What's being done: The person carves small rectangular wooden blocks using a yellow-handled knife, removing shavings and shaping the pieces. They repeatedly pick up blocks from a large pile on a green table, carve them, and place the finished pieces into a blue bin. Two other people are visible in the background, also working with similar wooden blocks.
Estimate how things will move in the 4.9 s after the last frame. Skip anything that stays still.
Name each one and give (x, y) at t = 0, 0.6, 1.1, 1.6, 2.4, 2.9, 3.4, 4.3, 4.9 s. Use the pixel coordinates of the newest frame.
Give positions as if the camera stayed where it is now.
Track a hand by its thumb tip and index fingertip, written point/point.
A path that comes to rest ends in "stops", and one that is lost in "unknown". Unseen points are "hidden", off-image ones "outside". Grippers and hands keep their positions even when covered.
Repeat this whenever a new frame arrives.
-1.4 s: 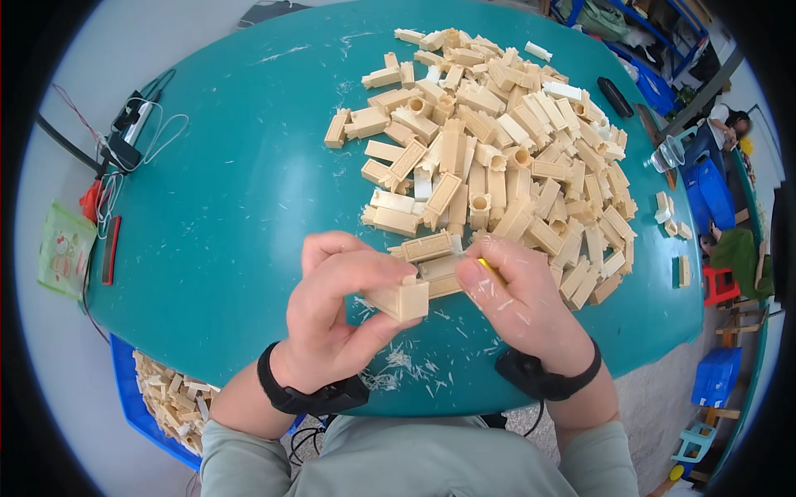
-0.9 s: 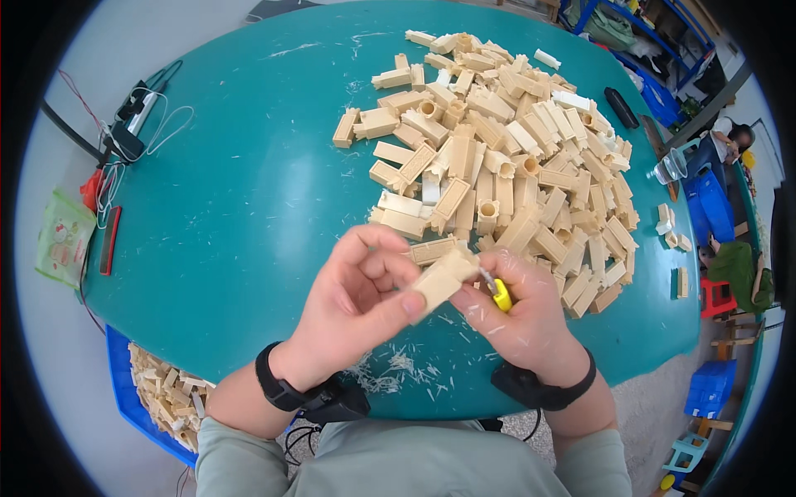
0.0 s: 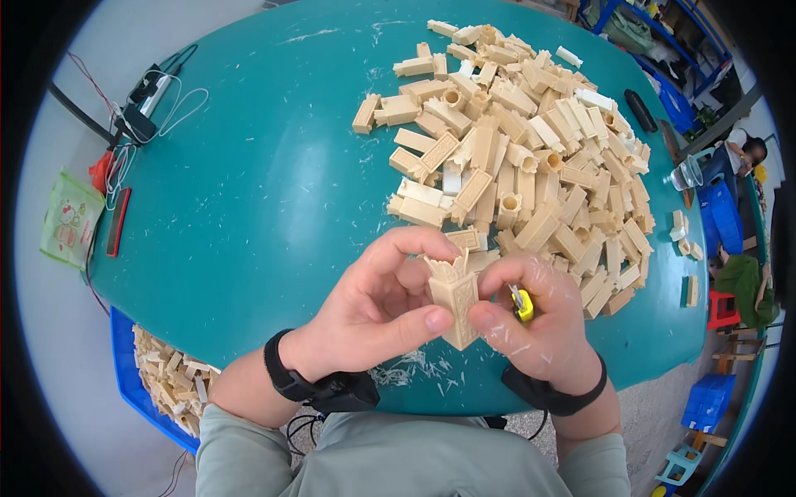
yellow-handled knife: (522, 303) (542, 266) (541, 261) (537, 300) (495, 300) (493, 301) (492, 302) (495, 305) (499, 300)
beige rectangular block: (454, 299) (378, 231) (331, 243) stops
beige rectangular block: (461, 239) (461, 239) (454, 245) (470, 291) (418, 269) (420, 274) (423, 280) (426, 286) (435, 295)
left hand: (443, 321)/(453, 248) (381, 243)/(383, 214) (435, 269)/(445, 228) (446, 317)/(468, 269) (438, 301)/(427, 248) (436, 305)/(411, 256) (437, 309)/(410, 266) (438, 318)/(417, 271) (448, 330)/(434, 288)
right hand: (470, 318)/(485, 294) (499, 261)/(508, 252) (499, 255)/(510, 246) (480, 312)/(493, 268) (465, 313)/(480, 299) (459, 314)/(483, 299) (455, 317)/(481, 301) (457, 326)/(483, 303) (462, 314)/(490, 296)

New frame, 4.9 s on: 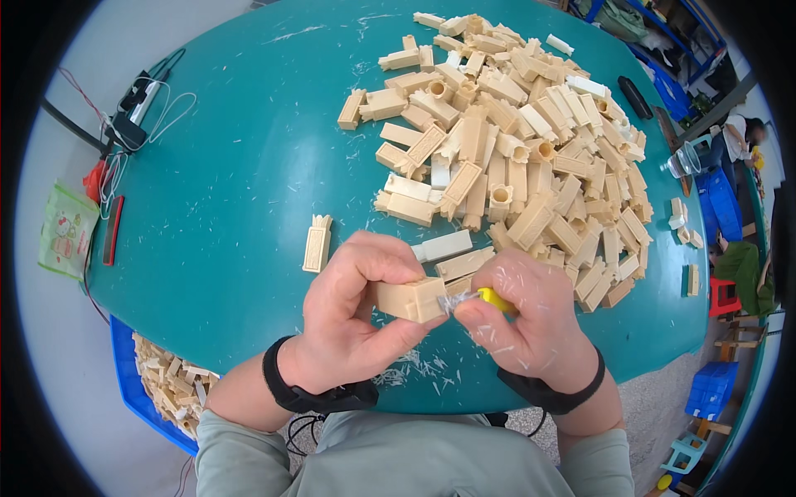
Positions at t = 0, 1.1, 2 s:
left hand: (438, 330)/(420, 287) (433, 326)/(422, 276) (428, 325)/(422, 262)

